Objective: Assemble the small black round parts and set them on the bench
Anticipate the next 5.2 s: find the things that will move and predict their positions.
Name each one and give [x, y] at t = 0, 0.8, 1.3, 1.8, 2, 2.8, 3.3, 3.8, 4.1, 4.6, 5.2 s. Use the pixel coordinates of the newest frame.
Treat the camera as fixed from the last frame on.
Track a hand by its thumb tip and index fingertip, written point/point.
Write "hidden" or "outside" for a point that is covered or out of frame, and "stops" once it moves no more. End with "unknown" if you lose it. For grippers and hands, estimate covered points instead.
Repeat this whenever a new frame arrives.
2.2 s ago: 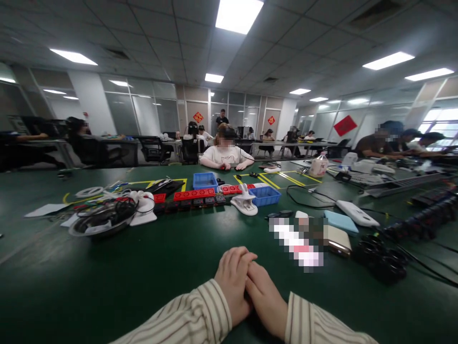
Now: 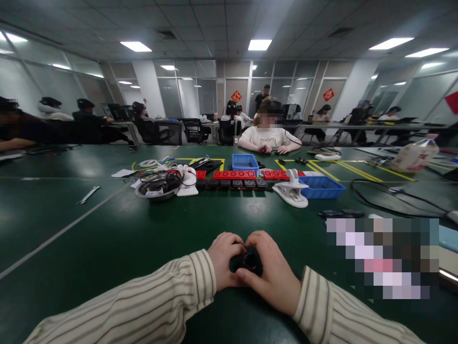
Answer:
small black round part: [246, 262] [245, 266] [246, 278] [246, 276] [237, 277] [237, 271] [249, 272] [238, 274] [248, 272] [245, 273] [246, 270]
left hand: [250, 283]/[245, 259] [248, 283]/[245, 263] [248, 300]/[254, 260] [248, 293]/[246, 271] [247, 299]/[248, 275] [246, 291]/[244, 270] [253, 306]/[254, 256] [248, 295]/[250, 265] [253, 302]/[252, 255] [245, 287]/[243, 268] [248, 289]/[242, 263]
right hand: [238, 267]/[243, 251] [238, 270]/[243, 262] [247, 290]/[230, 280] [239, 277]/[240, 273] [247, 291]/[240, 295] [246, 282]/[236, 281] [243, 279]/[244, 263] [252, 291]/[241, 299] [250, 278]/[242, 263] [250, 279]/[240, 275] [238, 274]/[244, 264]

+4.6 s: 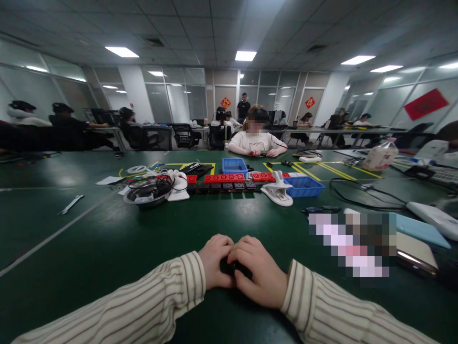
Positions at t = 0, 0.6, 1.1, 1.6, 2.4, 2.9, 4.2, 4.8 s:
small black round part: [235, 269] [236, 266] [229, 265] [236, 261] [238, 257] [235, 262] stops
left hand: [235, 283]/[234, 265] [239, 284]/[233, 261] [233, 278]/[235, 263] [236, 278]/[235, 256] [242, 290]/[238, 240] [233, 278]/[236, 258] [236, 278]/[237, 255] [233, 276]/[236, 257]
right hand: [239, 273]/[230, 270] [228, 270]/[234, 260] [242, 278]/[227, 275] [232, 264]/[234, 254] [233, 258]/[238, 244] [236, 270]/[227, 257] [245, 277]/[232, 273] [233, 263]/[233, 258]

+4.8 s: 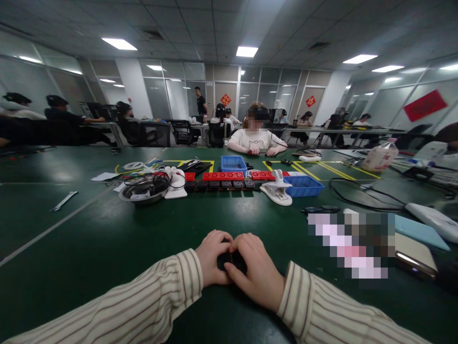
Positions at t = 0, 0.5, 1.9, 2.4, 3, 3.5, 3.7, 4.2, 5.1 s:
left hand: [231, 276]/[234, 257] [234, 286]/[240, 244] [237, 279]/[238, 255] [232, 281]/[236, 260] [239, 283]/[236, 260] [236, 292]/[240, 255] [240, 295]/[238, 248] [235, 283]/[233, 266] [234, 282]/[231, 263]
right hand: [231, 264]/[231, 258] [240, 281]/[227, 281] [226, 263]/[232, 257] [239, 270]/[224, 272] [229, 262]/[229, 259] [236, 269]/[225, 266] [231, 261]/[232, 254] [238, 268]/[227, 272] [233, 271]/[225, 269]

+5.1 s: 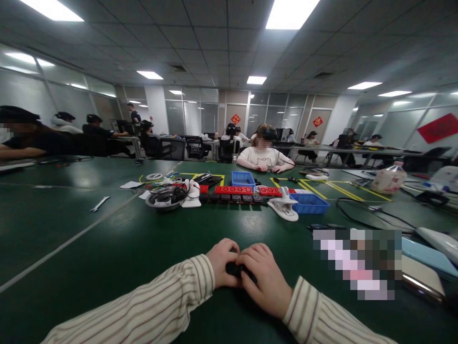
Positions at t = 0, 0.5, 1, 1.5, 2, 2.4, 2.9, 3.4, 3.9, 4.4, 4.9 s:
small black round part: [235, 269] [243, 266] [242, 271] [243, 271] [242, 272] [240, 274] [242, 271] [237, 274] [244, 273] [241, 276] [245, 272]
left hand: [243, 286]/[240, 269] [244, 294]/[245, 254] [243, 286]/[243, 266] [245, 300]/[247, 258] [246, 294]/[243, 270] [243, 298]/[248, 264] [245, 295]/[241, 268] [241, 293]/[240, 278] [248, 301]/[244, 264] [243, 294]/[239, 277] [248, 301]/[244, 260]
right hand: [244, 272]/[238, 270] [246, 267]/[240, 254] [244, 272]/[237, 266] [246, 272]/[236, 258] [240, 273]/[239, 269] [247, 277]/[233, 274] [235, 273]/[241, 268] [246, 278]/[233, 277] [237, 270]/[244, 263] [247, 280]/[239, 279] [244, 271]/[244, 259]

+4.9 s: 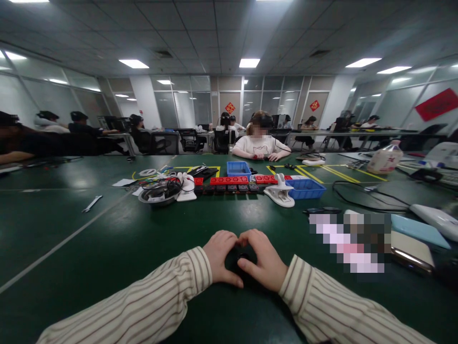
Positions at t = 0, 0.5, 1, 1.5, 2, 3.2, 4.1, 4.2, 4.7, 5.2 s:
small black round part: [240, 260] [241, 263] [241, 260] [240, 265] [242, 262] [244, 269] [246, 270] [246, 272] [234, 275] [245, 272]
left hand: [245, 287]/[240, 248] [243, 284]/[241, 262] [244, 291]/[245, 250] [243, 283]/[242, 262] [246, 292]/[245, 251] [248, 290]/[240, 265] [253, 306]/[243, 257] [254, 305]/[242, 264] [244, 296]/[240, 278] [252, 303]/[242, 263]
right hand: [238, 260]/[239, 247] [234, 263]/[237, 260] [239, 260]/[238, 251] [235, 266]/[232, 261] [238, 265]/[237, 250] [235, 278]/[243, 261] [241, 275]/[243, 254] [235, 279]/[244, 261] [249, 286]/[233, 287] [233, 280]/[244, 264]

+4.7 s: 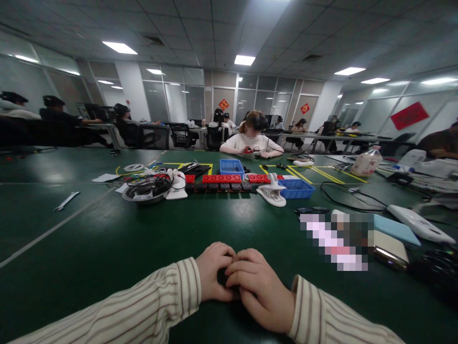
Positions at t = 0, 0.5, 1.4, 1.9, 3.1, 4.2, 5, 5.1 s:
small black round part: [227, 278] [238, 274] [238, 277] [227, 280] [227, 281] [238, 277] [227, 276] [234, 279]
left hand: [236, 299]/[232, 280] [244, 306]/[235, 264] [243, 307]/[238, 260] [237, 302]/[233, 282] [237, 305]/[233, 281] [240, 298]/[241, 265] [234, 299]/[234, 277] [234, 304]/[241, 269]
right hand: [242, 290]/[226, 293] [226, 284]/[237, 266] [231, 292]/[232, 266] [244, 294]/[231, 296] [243, 296]/[228, 297] [234, 290]/[228, 265] [242, 285]/[223, 287] [242, 288]/[221, 277]

